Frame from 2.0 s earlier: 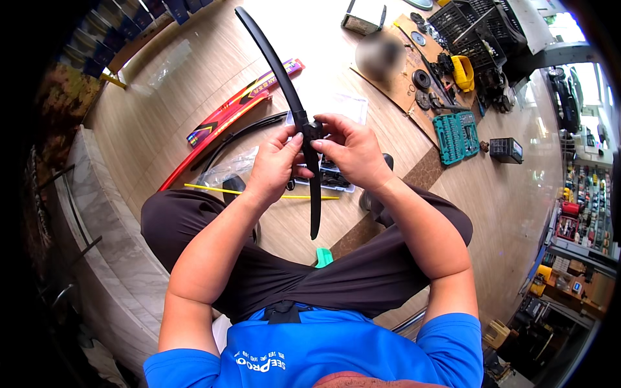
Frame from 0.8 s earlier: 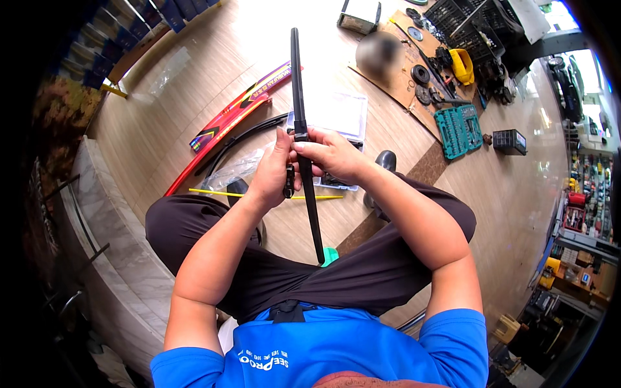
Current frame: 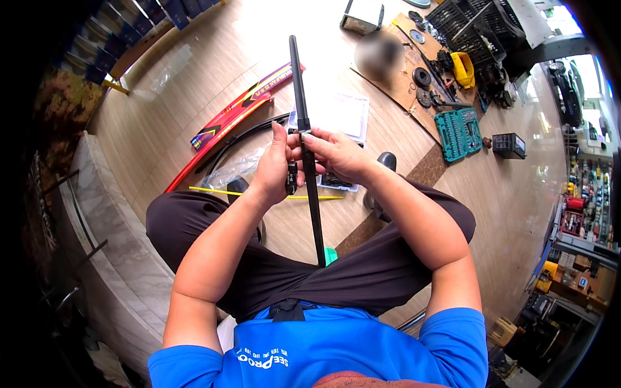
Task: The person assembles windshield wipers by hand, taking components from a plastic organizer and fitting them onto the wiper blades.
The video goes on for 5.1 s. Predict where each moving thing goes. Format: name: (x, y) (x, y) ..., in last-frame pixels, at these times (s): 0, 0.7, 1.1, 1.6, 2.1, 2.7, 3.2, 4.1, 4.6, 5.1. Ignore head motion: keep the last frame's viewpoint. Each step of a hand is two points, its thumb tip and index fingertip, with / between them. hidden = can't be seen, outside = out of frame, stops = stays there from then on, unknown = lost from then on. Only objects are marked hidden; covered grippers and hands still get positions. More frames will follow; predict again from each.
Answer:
long black wiper blade: (306, 142) (308, 138) (307, 135) (308, 137) (302, 131) (302, 137) (292, 135) (295, 139) (303, 135) (307, 134)
black wiper adapter clip: (302, 133) (314, 136) (312, 132) (313, 132) (320, 123) (325, 128) (315, 134) (311, 146) (330, 122) (318, 128)
left hand: (274, 122)/(316, 141) (306, 139)/(315, 130) (307, 141)/(312, 129) (306, 139)/(314, 131) (302, 138)/(304, 127) (297, 132)/(306, 125) (307, 141)/(298, 123) (306, 139)/(302, 125) (293, 125)/(309, 125) (301, 132)/(308, 127)
right hand: (304, 139)/(292, 143) (320, 124)/(318, 115) (314, 143)/(313, 126) (315, 135)/(313, 125) (318, 132)/(317, 116) (325, 121)/(329, 129) (322, 135)/(322, 127) (324, 147)/(309, 131) (331, 124)/(328, 123) (321, 131)/(317, 130)

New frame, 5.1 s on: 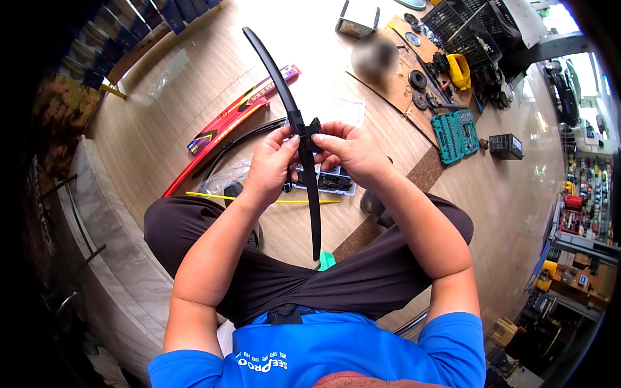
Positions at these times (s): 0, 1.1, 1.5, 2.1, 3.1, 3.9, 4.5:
long black wiper blade: (302, 139) (304, 144) (303, 145) (312, 146) (300, 139) (305, 141) (303, 148)
black wiper adapter clip: (313, 133) (304, 136) (305, 137) hidden (311, 135) (313, 138) (303, 141)
left hand: (296, 137)/(304, 132) (283, 125)/(310, 134) (275, 124)/(308, 135) (309, 142)/(318, 145) (294, 133)/(302, 132) (293, 134)/(307, 135) (291, 128)/(308, 141)
right hand: (316, 136)/(312, 135) (311, 126)/(307, 133) (322, 129)/(320, 115) (328, 162)/(320, 155) (310, 146)/(321, 142) (307, 154)/(325, 153) (309, 157)/(317, 157)

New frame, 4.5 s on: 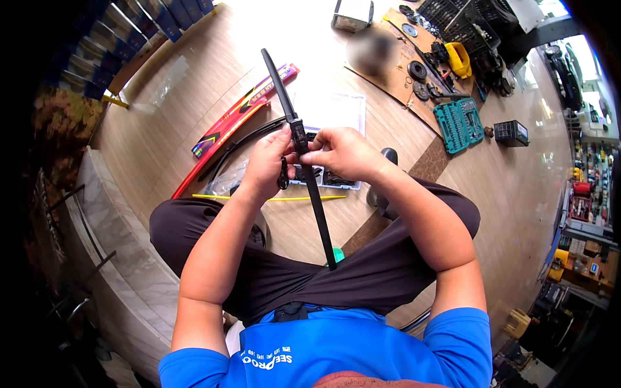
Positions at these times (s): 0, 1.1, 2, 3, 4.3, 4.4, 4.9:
long black wiper blade: (301, 144) (305, 143) (303, 138) (305, 140) (300, 144) (298, 143) (321, 139)
black wiper adapter clip: (300, 137) (313, 137) (314, 135) (315, 138) (299, 141) (297, 140) (320, 130)
black wiper adapter clip: (283, 175) (288, 186) (287, 181) hidden (292, 193) (291, 192) (281, 177)
left hand: (287, 124)/(305, 136) (304, 143)/(315, 135) (299, 137)/(306, 128) (302, 144)/(306, 130) (304, 148)/(307, 139) (302, 147)/(306, 140) (269, 121)/(288, 130)
right hand: (307, 152)/(316, 152) (313, 134)/(308, 135) (312, 138)/(314, 147) (312, 146)/(322, 142) (293, 152)/(287, 141) (292, 152)/(286, 142) (318, 128)/(309, 128)

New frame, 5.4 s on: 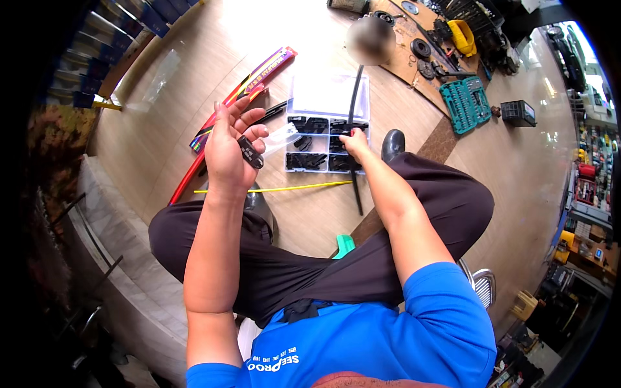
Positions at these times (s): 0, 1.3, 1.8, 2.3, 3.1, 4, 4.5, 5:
long black wiper blade: (349, 136) (393, 143) stops
black wiper adapter clip: (250, 152) (282, 89) (327, 101) hidden hidden (271, 134) hidden hidden
red and purple wiper package: (247, 88) (247, 88) (241, 84) (275, 51) hidden hidden hidden hidden
left hand: (205, 112)/(237, 105) (158, 114)/(161, 106) (205, 147)/(196, 135) (144, 129)/(140, 109) (261, 63)/(263, 18) (144, 60)/outside (203, 43)/(195, 13) (143, 35)/(180, 20)
right hand: (330, 137)/(336, 134) (282, 78)/(279, 74) (322, 85)/(320, 93) (302, 64)/(318, 41) (279, 107)/(273, 99) (254, 85)/(253, 97) (255, 82)/(249, 81) (260, 86)/(248, 62)

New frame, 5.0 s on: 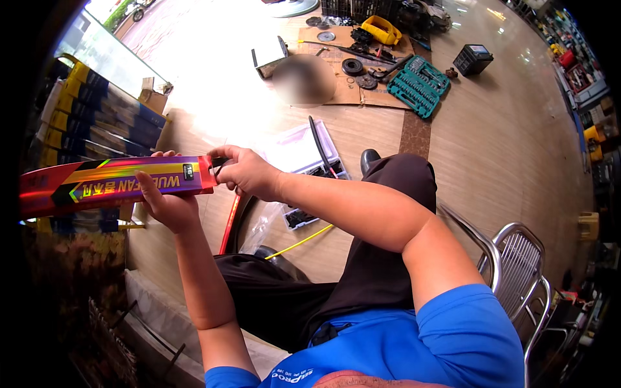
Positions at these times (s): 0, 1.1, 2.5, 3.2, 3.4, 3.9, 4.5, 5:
black wiper adapter clip: hidden hidden hidden hidden hidden (311, 162) (276, 185) (269, 184)
red and purple wiper package: (112, 184) (172, 289) (224, 254) stops
shorter black wiper blade: hidden (264, 121) (258, 116) (222, 115) (205, 169) (228, 206) (246, 198) (254, 190)
yellow blade guard strip: hidden hidden (164, 239) (191, 247) (200, 249) (225, 256) stops
clear plastic sleeve: hidden (198, 216) (234, 210) stops
left hand: (135, 174)/(152, 154) (162, 269)/(173, 257) (167, 290)/(169, 287) (183, 182)/(195, 176) (179, 182)/(192, 166) (206, 199)/(220, 184) (226, 191)/(240, 179) (254, 185)/(256, 176)
right hand: (215, 175)/(206, 162) (334, 95)/(341, 93) (353, 73)/(360, 84) (293, 99)/(297, 108) (271, 158)/(277, 168) (299, 150)/(297, 157) (269, 174)/(268, 178) (273, 189)/(264, 174)

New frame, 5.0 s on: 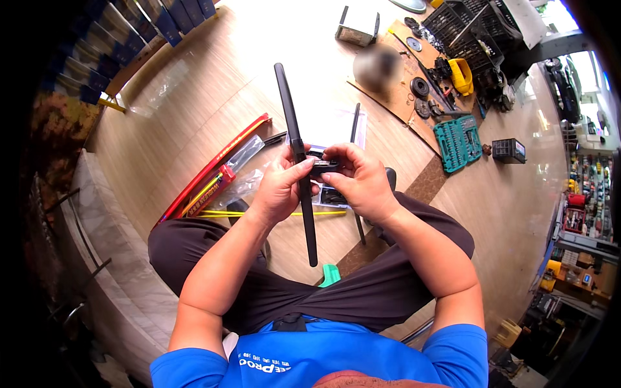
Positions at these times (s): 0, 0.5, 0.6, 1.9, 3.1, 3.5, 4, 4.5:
black wiper adapter clip: (324, 168) (330, 164) (332, 166) (313, 167) (286, 149) (307, 164) (320, 167) (326, 163)
shorter black wiper blade: (301, 162) (298, 159) (300, 161) (303, 166) (288, 158) (303, 172) (310, 164) (300, 165)
left hand: (308, 159)/(309, 148) (314, 163)/(307, 141) (311, 159)/(310, 143) (293, 154)/(303, 144) (295, 151)/(296, 135) (299, 146)/(308, 140) (304, 158)/(316, 146) (289, 146)/(305, 138)
right hand: (326, 176)/(324, 154) (333, 173)/(330, 155) (333, 172)/(331, 158) (317, 176)/(320, 156) (364, 133)/(363, 128) (340, 159)/(338, 152) (316, 178)/(322, 157) (326, 170)/(321, 155)

